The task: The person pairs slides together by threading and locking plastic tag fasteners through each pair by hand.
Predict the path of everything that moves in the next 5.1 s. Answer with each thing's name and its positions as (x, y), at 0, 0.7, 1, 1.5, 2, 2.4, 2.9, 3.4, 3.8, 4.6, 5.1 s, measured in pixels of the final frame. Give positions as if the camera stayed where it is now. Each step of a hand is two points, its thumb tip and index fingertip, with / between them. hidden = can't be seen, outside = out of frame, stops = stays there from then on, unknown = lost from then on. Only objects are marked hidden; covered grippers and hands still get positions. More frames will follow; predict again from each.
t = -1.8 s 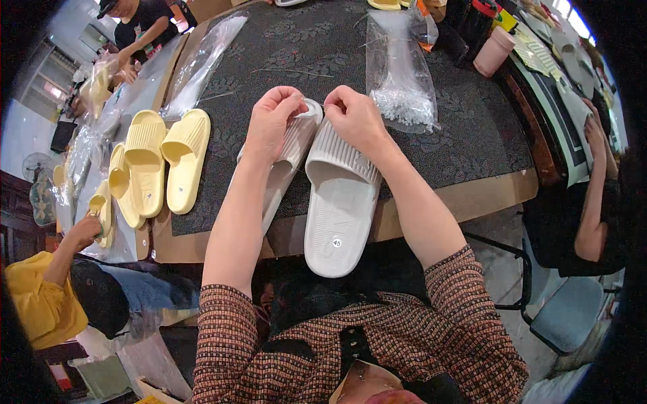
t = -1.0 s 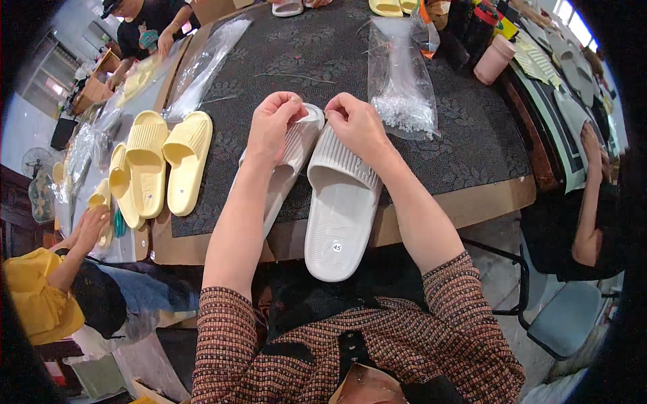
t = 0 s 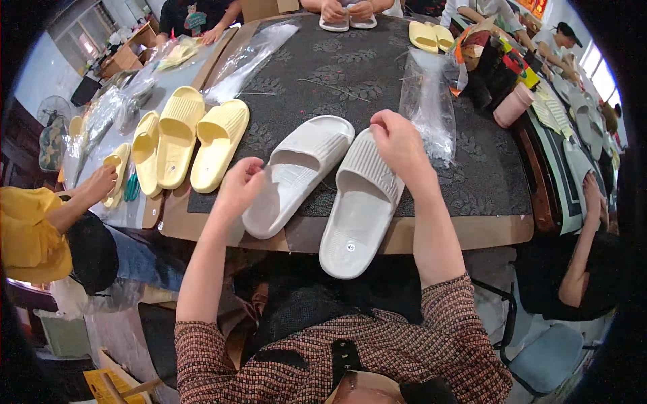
gray slide: (297, 174) (319, 191) (334, 193) (489, 151) (488, 162) stops
gray slide with size sticker: (362, 204) (378, 197) (394, 195) (517, 186) (516, 203) (519, 192) stops
yellow slide: (147, 153) (147, 153) (147, 153) (149, 144) (145, 128) (231, 126) (302, 153) (309, 168) (301, 172) (294, 193) (294, 195)
yellow slide with size sticker: (179, 136) (179, 136) (179, 136) (184, 132) (172, 125) (277, 160) (338, 203) (352, 208) stops
left hand: (262, 174)/(259, 163) (249, 184)/(248, 175) (162, 154)/(151, 150) (174, 130)/(162, 140) (161, 128)/(159, 126) (247, 167)/(245, 143) (307, 193)/(305, 170) (307, 159)/(304, 140) (311, 161)/(320, 140) (287, 162)/(298, 148) (316, 137)/(310, 137)
right hand: (378, 126)/(379, 124) (345, 199)/(344, 175) (362, 186)/(365, 182) (514, 153)/(513, 147) (513, 155)/(510, 149) (403, 144)/(399, 119) (356, 137)/(355, 141) (361, 105)/(355, 111) (367, 108)/(361, 112) (358, 137)/(358, 138) (351, 129)/(353, 131)

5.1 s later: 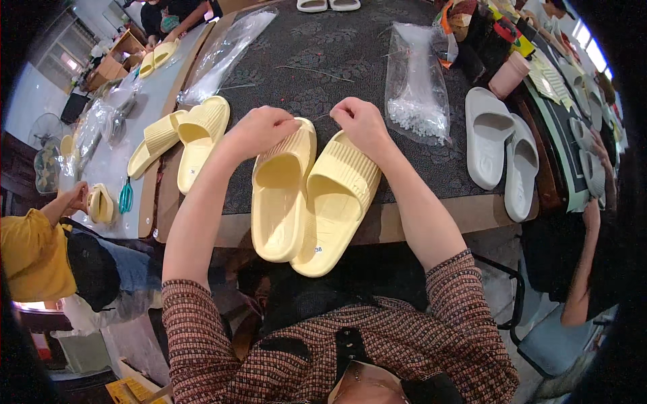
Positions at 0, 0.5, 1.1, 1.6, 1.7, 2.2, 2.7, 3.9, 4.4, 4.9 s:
left hand: (297, 125)/(291, 125) (298, 122)/(294, 122) (321, 111)/(320, 109) (292, 123)/(290, 120) (292, 126)/(287, 121) (308, 212)/(303, 186) (276, 184)/(283, 173) (301, 116)/(298, 117) (310, 119)/(310, 119) (303, 116)/(303, 113)
right hand: (335, 111)/(338, 114) (333, 120)/(334, 118) (332, 115)/(331, 107) (334, 112)/(334, 110) (335, 112)/(336, 111) (336, 116)/(337, 111) (347, 112)/(347, 111) (339, 117)/(342, 110) (350, 112)/(348, 112) (340, 114)/(342, 104)

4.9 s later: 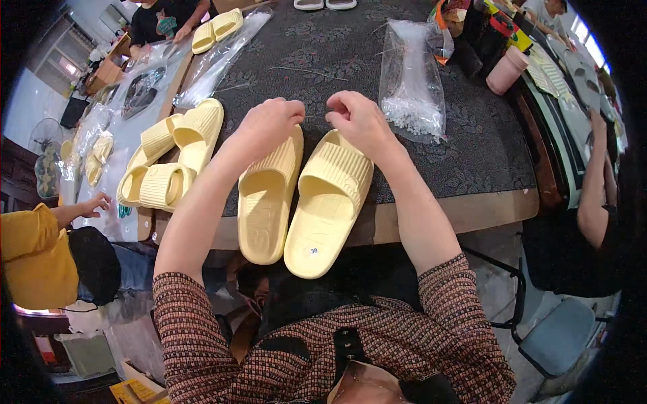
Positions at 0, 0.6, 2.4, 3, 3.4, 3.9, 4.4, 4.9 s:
left hand: (296, 117)/(296, 114) (307, 99)/(308, 92) (312, 109)/(314, 108) (312, 111)/(315, 108) (311, 109)/(313, 103) (315, 111)/(316, 109) (315, 109)/(316, 109) (308, 100)/(309, 101)
right hand: (333, 114)/(335, 104) (337, 111)/(338, 109) (330, 117)/(331, 115) stops

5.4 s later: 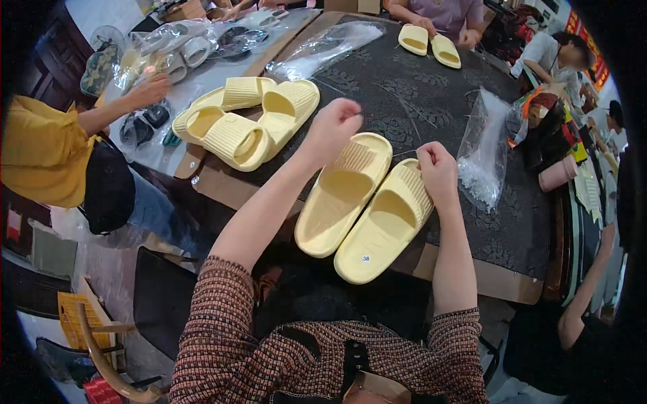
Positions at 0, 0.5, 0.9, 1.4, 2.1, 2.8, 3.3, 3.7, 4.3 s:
yellow slide: (343, 195) (346, 195) (359, 201) (466, 186) (531, 202) (528, 192) stops
yellow slide with size sticker: (386, 221) (387, 225) (407, 236) (500, 268) (534, 253) (530, 247) stops
yellow slide: (235, 141) (235, 141) (235, 141) (235, 141) (231, 140) (336, 229) (357, 176) (330, 168) (309, 188)
yellow slide: (204, 123) (204, 123) (204, 123) (204, 123) (199, 120) (407, 173) (421, 168) (409, 182) (471, 216)
left hand: (357, 117)/(356, 113) (319, 206)/(319, 191) (330, 225)/(336, 208) (255, 172)/(244, 152) (226, 153)/(203, 135) (303, 225)/(318, 187) (321, 212)/(330, 186) (297, 179)/(316, 172) (258, 144)/(268, 136)
right hand: (421, 150)/(421, 152) (396, 158)/(399, 150) (396, 163)/(395, 157) (515, 195)/(512, 191) (563, 214)/(561, 212) (458, 161)/(443, 149) (462, 163)/(448, 161) (445, 186)/(433, 182) (524, 184)/(513, 175)

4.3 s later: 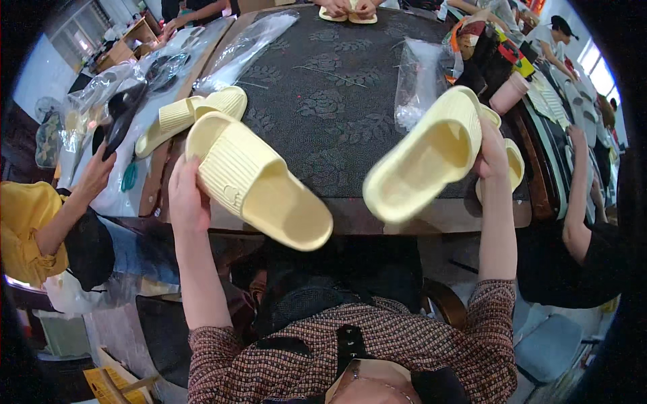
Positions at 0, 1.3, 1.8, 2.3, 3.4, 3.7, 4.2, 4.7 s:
yellow slide: (257, 182) (316, 154) stops
yellow slide: (427, 157) (370, 134) stops
clear plastic tag fastener: hidden hidden (417, 133) (412, 160) (345, 225) (335, 245) (338, 191) (350, 147)
left hand: (194, 156)/(202, 146) (354, 131)/(350, 123) (352, 133)/(353, 122) (357, 134)/(369, 114) (300, 199)/(300, 184) (298, 213)/(297, 202) (308, 180)/(313, 178) (335, 150)/(325, 136)
right hand: (474, 109)/(460, 105) (422, 127)/(428, 124) (420, 159)/(431, 161) (393, 216)/(412, 202) (379, 210)/(381, 196) (369, 232)/(369, 219) (370, 176)/(375, 173) (371, 144)/(371, 138)

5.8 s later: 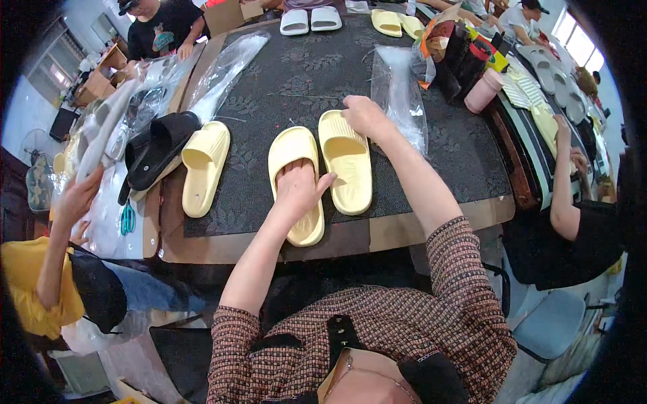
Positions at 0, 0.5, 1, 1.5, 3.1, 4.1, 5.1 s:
yellow slide: (296, 185) (295, 188) (296, 188) (294, 189) (282, 191) stops
yellow slide: (346, 162) (344, 171) (334, 193) stops
clear plastic tag fastener: (336, 107) (337, 114) (296, 127) (311, 106) (323, 128) stops
left hand: (332, 176)/(309, 156) (332, 186)/(310, 167) (333, 185)/(310, 165) (331, 183)/(307, 167) outside outside (462, 321)/(502, 288)
right hand: (345, 110)/(350, 109) (348, 115)/(344, 111) (298, 124)/(296, 122) (321, 103)/(320, 101) (332, 121)/(330, 118) (330, 123)/(328, 119) (327, 125)/(327, 121)

